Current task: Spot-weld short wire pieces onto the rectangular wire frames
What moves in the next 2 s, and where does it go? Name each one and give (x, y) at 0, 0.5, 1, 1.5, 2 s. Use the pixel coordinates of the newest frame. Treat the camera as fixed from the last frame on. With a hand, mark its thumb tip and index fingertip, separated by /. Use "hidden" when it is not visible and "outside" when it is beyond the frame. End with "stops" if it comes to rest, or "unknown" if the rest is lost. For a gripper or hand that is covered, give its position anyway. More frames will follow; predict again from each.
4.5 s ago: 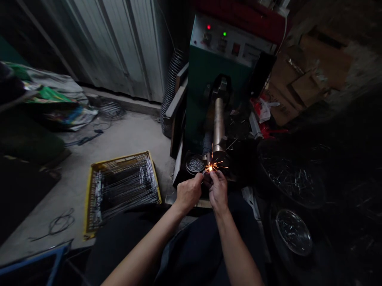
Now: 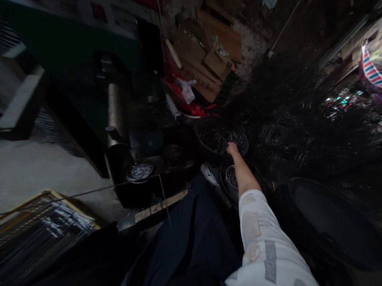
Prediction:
U-shaped wire piece: hidden hidden hidden (222, 132) (193, 161)
right hand: (228, 149)/(226, 145) (222, 148)/(223, 147) (222, 139)/(221, 138) (217, 134)/(220, 132) (190, 165)/(189, 160)

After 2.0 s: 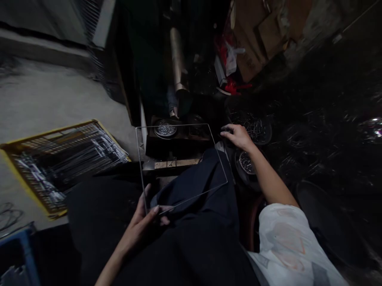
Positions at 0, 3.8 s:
rectangular wire frame: (180, 163) (179, 174)
U-shaped wire piece: (226, 130) (183, 130)
right hand: (222, 133)/(222, 128) (193, 113)/(193, 123)

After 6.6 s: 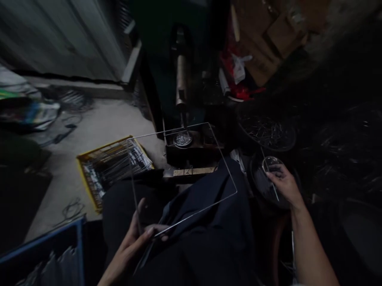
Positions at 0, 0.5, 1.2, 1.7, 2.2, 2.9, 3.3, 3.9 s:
rectangular wire frame: (181, 175) (180, 171) (182, 166) (185, 160) (185, 157) (176, 111) (172, 108) (171, 106)
U-shaped wire piece: (175, 137) (176, 137) (178, 130) (180, 123) (180, 122) (166, 84) (163, 80) (161, 78)
straight wire rod: (270, 175) (187, 174) (187, 163) (190, 160) (190, 158) (176, 106) stops
left hand: (152, 225)/(142, 203) (153, 225)/(141, 197) (154, 209)/(147, 188) (155, 199)/(150, 180) (155, 197)/(150, 178) (153, 139)/(145, 123) (150, 133)/(143, 119) (149, 132)/(139, 119)
right hand: (265, 173)/(266, 170) (199, 221)/(185, 179) (199, 201)/(186, 172) (201, 194)/(188, 165) (201, 191)/(188, 163) (192, 135)/(193, 129) (190, 131)/(193, 126) (189, 129)/(192, 125)

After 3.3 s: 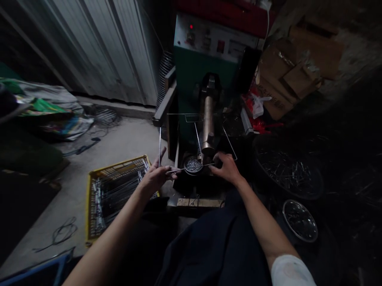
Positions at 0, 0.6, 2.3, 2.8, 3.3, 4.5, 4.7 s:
rectangular wire frame: (196, 143) (195, 141) hidden hidden (196, 199) (180, 188) (182, 186)
short wire pin: hidden hidden hidden hidden (268, 198) (200, 176) (202, 175)
right hand: (210, 167)/(214, 162) (209, 165)/(213, 161) (296, 219)/(293, 216) unknown

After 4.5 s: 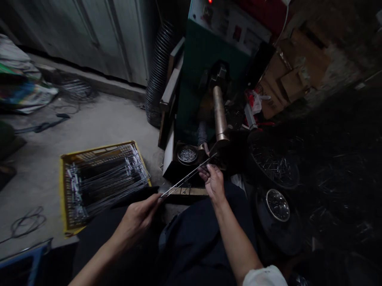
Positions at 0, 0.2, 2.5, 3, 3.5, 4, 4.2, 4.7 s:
rectangular wire frame: (187, 176) (189, 174) hidden hidden (206, 169) (207, 163) (211, 159) (215, 152)
short wire pin: hidden hidden hidden hidden (271, 188) (205, 173) (204, 171) (209, 164)
right hand: (208, 164)/(209, 165) (209, 163)/(210, 163) (275, 201)/(273, 199) (274, 201)/(274, 200) (266, 185)/(267, 186) (208, 170)/(206, 173) (207, 168)/(205, 171) (210, 162)/(209, 164)

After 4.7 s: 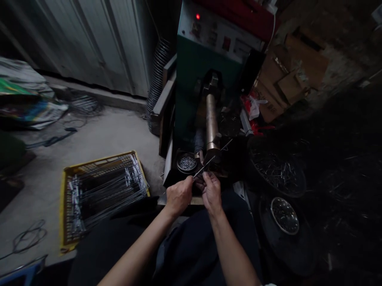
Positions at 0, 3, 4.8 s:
rectangular wire frame: (210, 161) (112, 211) hidden
left hand: (188, 182)/(190, 184) (100, 213)/(95, 211) outside
right hand: (204, 172)/(204, 174) (167, 263)/(171, 262) (167, 272)/(170, 269)

